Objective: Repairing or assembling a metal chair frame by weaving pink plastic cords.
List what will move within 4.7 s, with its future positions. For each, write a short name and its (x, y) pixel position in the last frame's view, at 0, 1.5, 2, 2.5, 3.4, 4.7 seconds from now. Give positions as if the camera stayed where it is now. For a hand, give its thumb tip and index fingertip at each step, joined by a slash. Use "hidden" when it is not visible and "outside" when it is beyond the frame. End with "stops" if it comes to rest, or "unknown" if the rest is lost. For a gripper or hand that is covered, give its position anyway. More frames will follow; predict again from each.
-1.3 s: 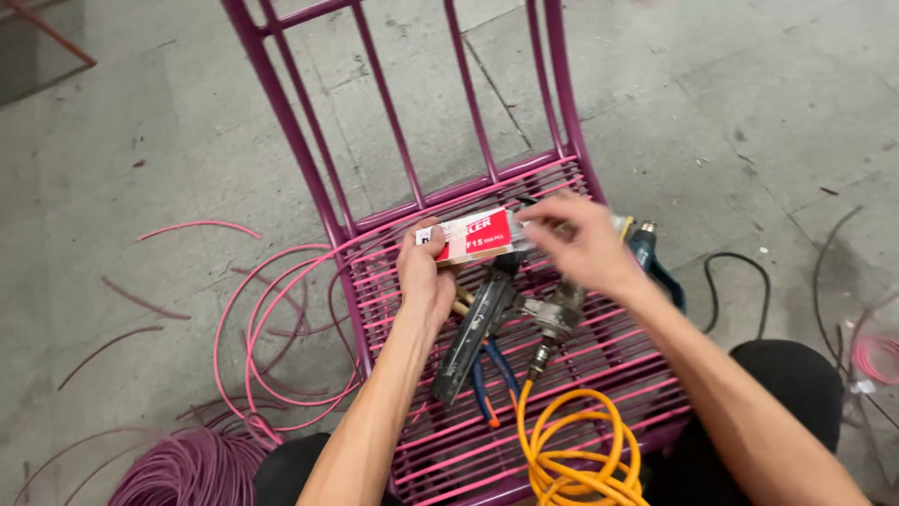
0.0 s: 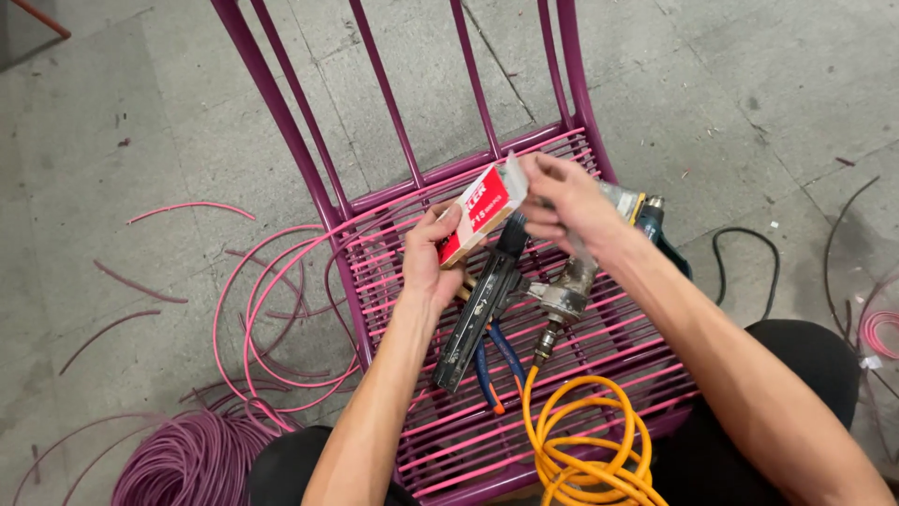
silver strip of nails: hidden hidden hidden hidden (489, 189) (511, 182)
pneumatic nail gun: (551, 281) (551, 281) (551, 281) (551, 281) (586, 251) (831, 132)
coiled orange air hose: (590, 443) (590, 443) (590, 443) (590, 443) (590, 443) (756, 408)
left hand: (451, 210)/(461, 201) (465, 218)/(470, 219) (482, 219)/(485, 220) (499, 225)/(502, 230) (499, 214)/(501, 211) (513, 195)/(518, 202)

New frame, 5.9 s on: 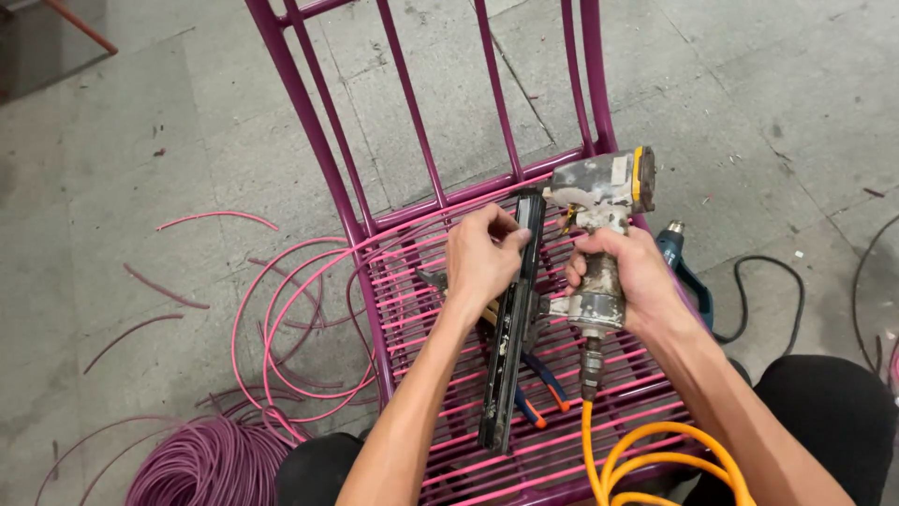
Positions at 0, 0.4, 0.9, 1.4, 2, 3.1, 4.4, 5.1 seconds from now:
silver strip of nails: (524, 218) (520, 220) (513, 219) (505, 216) hidden hidden hidden hidden
pneumatic nail gun: (579, 260) (577, 261) (575, 264) (571, 267) (566, 263) (595, 244) (597, 292) (555, 332)
coiled orange air hose: (663, 464) (669, 469) (674, 471) (682, 477) (666, 477) (576, 474) (639, 470) (611, 448)
long pink plastic cord: (306, 278) (306, 278) (306, 278) (306, 278) (306, 278) (306, 278) (288, 281) (285, 286)
left hand: (520, 233)/(509, 230) (521, 234)/(503, 229) (513, 229)/(499, 224) (505, 219)/(495, 223) (499, 213)/(495, 219) (394, 235)/(448, 217) (417, 207)/(399, 219) (412, 216)/(412, 208)
right hand: (584, 240)/(579, 237) (581, 246)/(581, 249) (578, 251)/(573, 248) (575, 253)/(569, 250) (571, 253)/(565, 251) (601, 246)/(585, 230) (538, 327)/(556, 252) (468, 233)/(478, 230)

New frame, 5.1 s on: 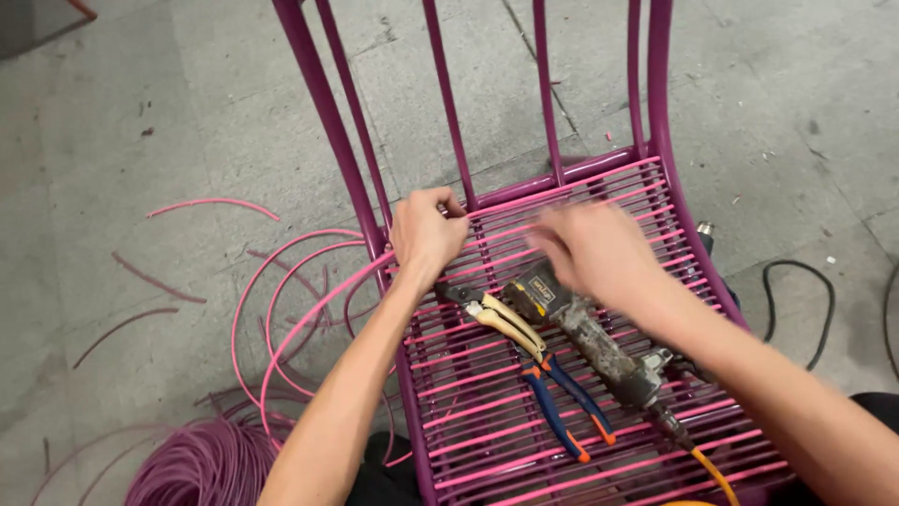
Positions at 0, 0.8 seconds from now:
left hand: (459, 220)/(459, 212) (440, 231)/(460, 209)
right hand: (532, 244)/(540, 239) (499, 211)/(486, 200)

